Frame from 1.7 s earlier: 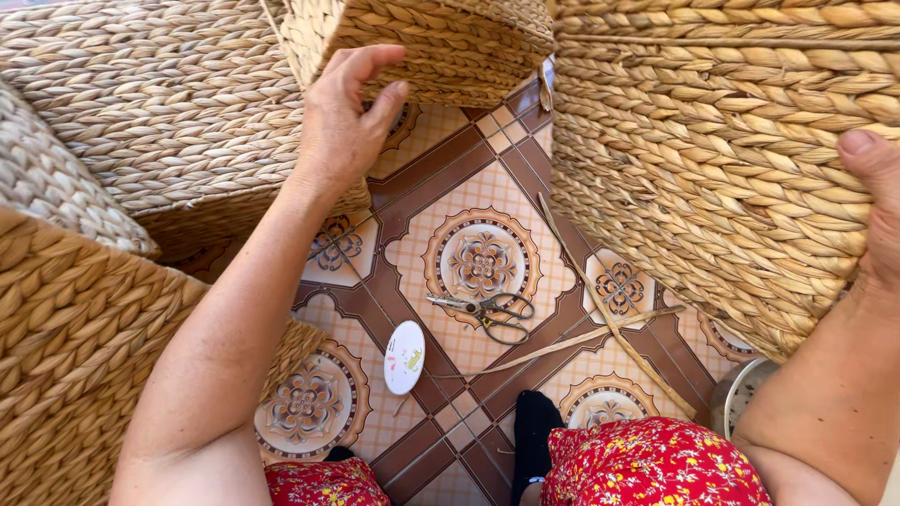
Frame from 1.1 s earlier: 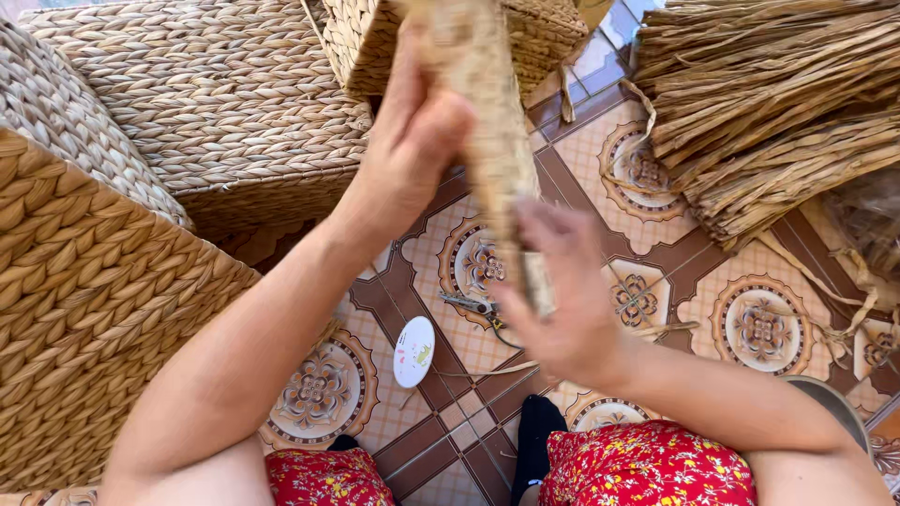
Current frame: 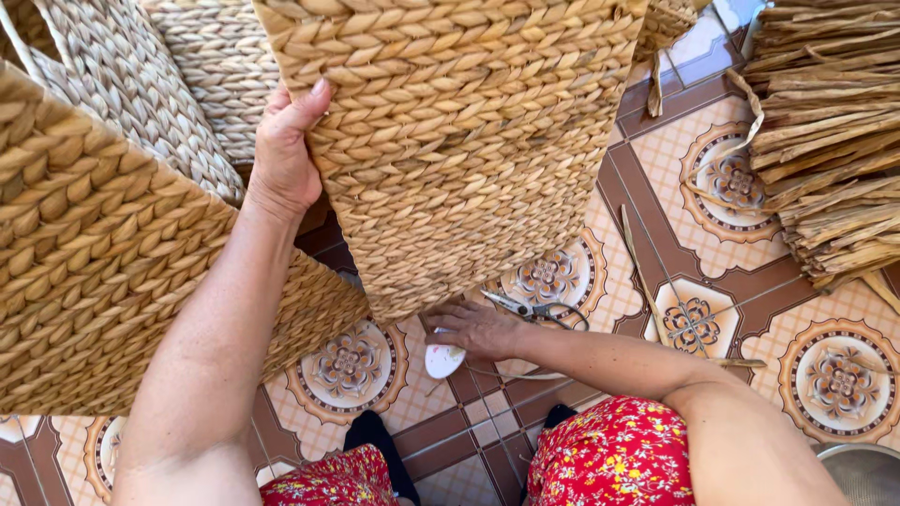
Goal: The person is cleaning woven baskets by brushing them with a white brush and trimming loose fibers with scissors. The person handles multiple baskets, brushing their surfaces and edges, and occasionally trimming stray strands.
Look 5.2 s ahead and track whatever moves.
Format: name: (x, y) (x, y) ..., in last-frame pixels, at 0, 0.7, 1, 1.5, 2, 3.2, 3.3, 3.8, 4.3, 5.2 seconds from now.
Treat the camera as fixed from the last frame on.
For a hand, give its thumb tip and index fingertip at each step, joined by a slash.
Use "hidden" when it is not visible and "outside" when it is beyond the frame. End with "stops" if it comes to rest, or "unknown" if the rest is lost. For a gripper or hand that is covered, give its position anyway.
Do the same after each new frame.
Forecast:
flat woven basket panel: (453, 141) (461, 144) (480, 149) (540, 168) (522, 185) (489, 151) (475, 155) (461, 164) (493, 160) (463, 159)
white oval brush: (444, 353) (462, 339) (558, 73) (400, 72) (564, 42) (549, 33) outside (629, 18) (328, 167) (524, 113)
left hand: (322, 85)/(336, 52) (315, 78)/(345, 65) (356, 103)/(363, 73) (407, 137)/(407, 85) (398, 115)/(416, 71) (276, 27)/outside (275, 31)/outside (268, 20)/(312, 11) (271, 25)/(327, 3) (272, 16)/outside
right hand: (460, 351)/(429, 339) (496, 358)/(466, 306) (566, 105)/(598, 24) (407, 127)/(464, 19) (531, 91)/(623, 5) (549, 80)/outside (608, 31)/outside (592, 37)/outside (361, 208)/(381, 106) (507, 146)/(576, 83)

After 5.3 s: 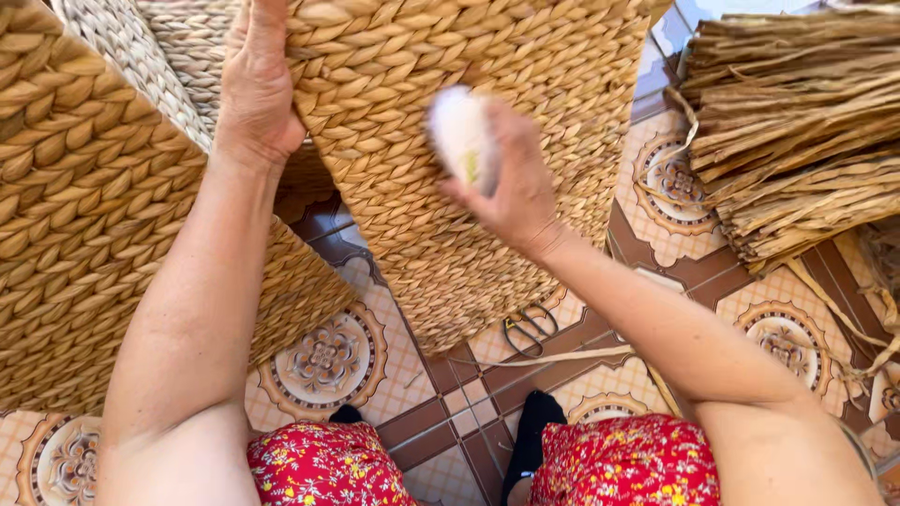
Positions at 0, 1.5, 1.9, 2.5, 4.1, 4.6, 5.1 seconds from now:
flat woven basket panel: (464, 155) (441, 170) (441, 182) hidden (449, 157) (446, 159) (461, 166)
white oval brush: (464, 141) (438, 161) (488, 125) (377, 185) (509, 15) (537, 17) (333, 100)
left hand: outside (238, 14)/(261, 14) (248, 31)/(265, 27) unknown
right hand: (469, 170)/(522, 101) (439, 195)/(478, 122) (464, 158)/(518, 88) (379, 221)/(405, 139) (493, 43)/outside (531, 40)/outside (366, 144)/(371, 62)

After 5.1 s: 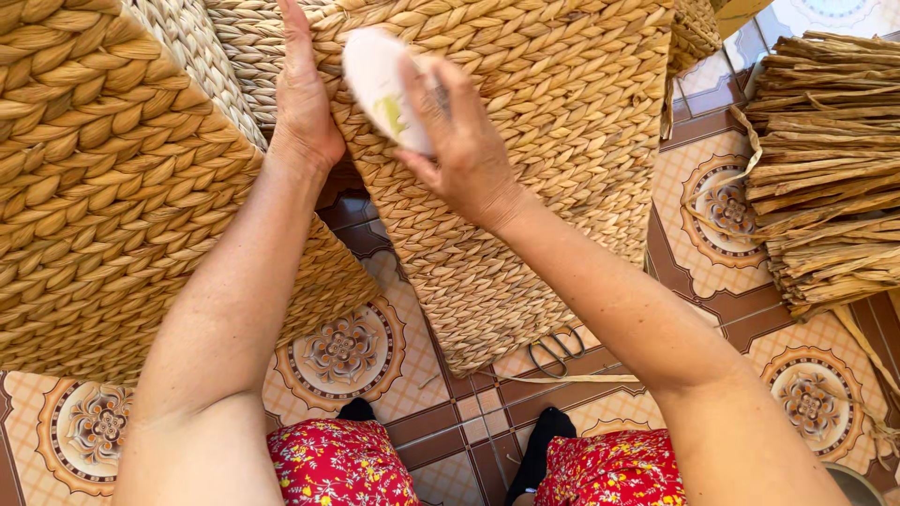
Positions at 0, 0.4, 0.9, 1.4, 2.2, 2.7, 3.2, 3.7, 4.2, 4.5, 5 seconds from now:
flat woven basket panel: (506, 169) (506, 170) (501, 173) (498, 175) (500, 159) (498, 158) (508, 143) (492, 160) (501, 181) (495, 186) (490, 181)
white oval brush: (387, 91) (463, 49) (523, 62) (529, 95) (587, 69) (578, 39) (556, 88) (556, 111) (473, 150) (443, 175) (422, 219)
left hand: (280, 13)/(338, 8) (299, 22)/(357, 12) (306, 20)/(355, 15) (306, 24)/(347, 20) (321, 7)/(346, 24) (329, 12)/(358, 11) outside (325, 17)/(344, 12) (326, 59)/(347, 55) (323, 60)/(353, 49) (325, 49)/(350, 36)
right hand: (413, 137)/(431, 56) (445, 91)/(503, 13) (506, 96)/(559, 28) (508, 128)/(561, 66) (568, 112)/(628, 50) (562, 83)/(618, 15) (545, 132)/(591, 74) (543, 159)/(587, 97) (464, 192)/(496, 125) (451, 210)/(457, 151) (443, 261)/(429, 208)

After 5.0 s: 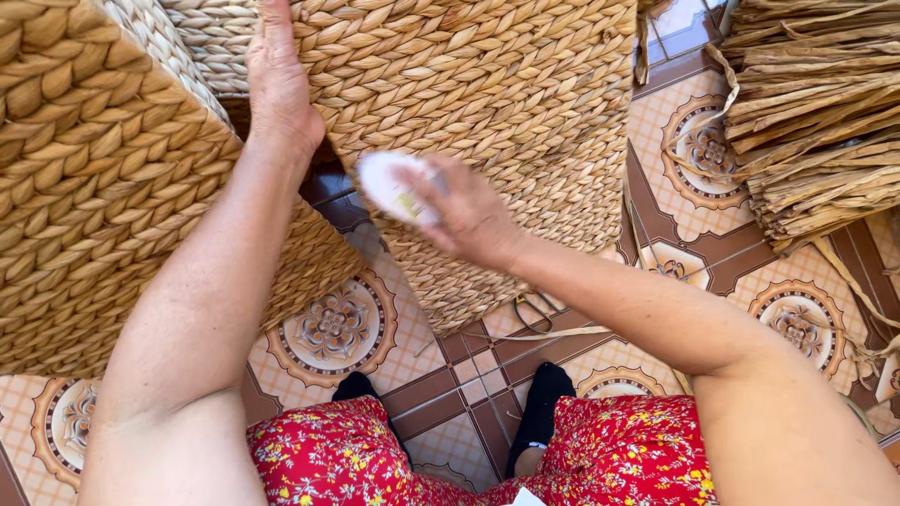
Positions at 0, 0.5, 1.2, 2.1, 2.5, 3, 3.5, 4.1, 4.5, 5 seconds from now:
flat woven basket panel: (471, 141) (457, 128) (456, 92) (469, 108) (481, 121) (476, 101) (498, 79) (498, 70) (485, 68) (490, 72)
white oval brush: (401, 188) (584, 81) (508, 112) (466, 135) (614, 91) (622, 80) (407, 137) (473, 106) (490, 95) (575, 62)
left hand: outside (287, 35)/(305, 55) (303, 25)/(328, 47) (346, 104)/(362, 107) (349, 91)/(379, 93) (323, 18)/(367, 19) outside (340, 4)/(374, 4) stops
right hand: (427, 232)/(407, 176) (557, 120)/(619, 53) (501, 157)/(535, 83) (477, 173)/(486, 109) (591, 129)/(650, 62) (592, 118)/(662, 61) (421, 188)/(428, 110) (482, 147)/(505, 84) (494, 146)/(522, 76) (559, 107)/(613, 45)

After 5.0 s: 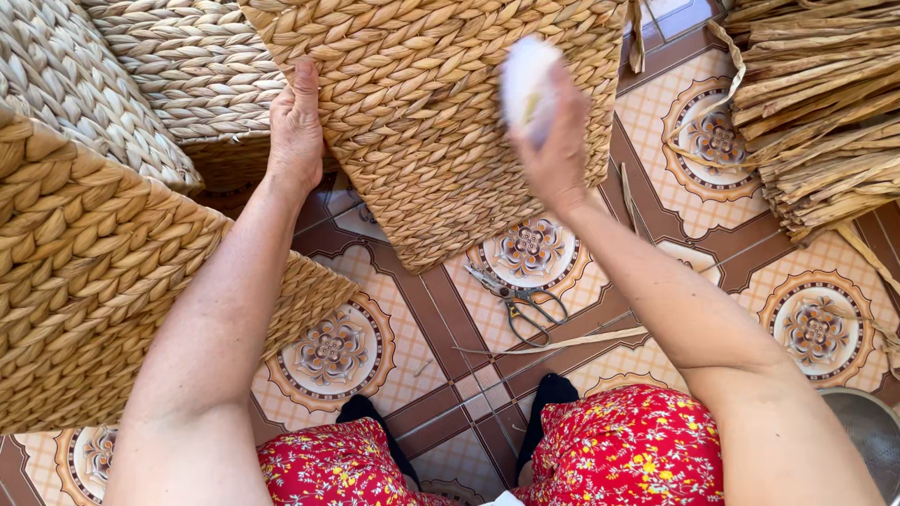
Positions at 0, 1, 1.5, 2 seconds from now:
flat woven basket panel: (450, 110) (439, 115) (454, 119) (451, 132)
white oval brush: (530, 91) (567, 97) (378, 217) (579, 113)
left hand: (302, 69)/(335, 66) (288, 124)/(306, 126) (382, 213)/(387, 197) (375, 214)/(382, 200)
right hand: (522, 133)/(561, 74) (543, 133)/(602, 78) (403, 249)/(395, 181) (558, 143)/(612, 87)

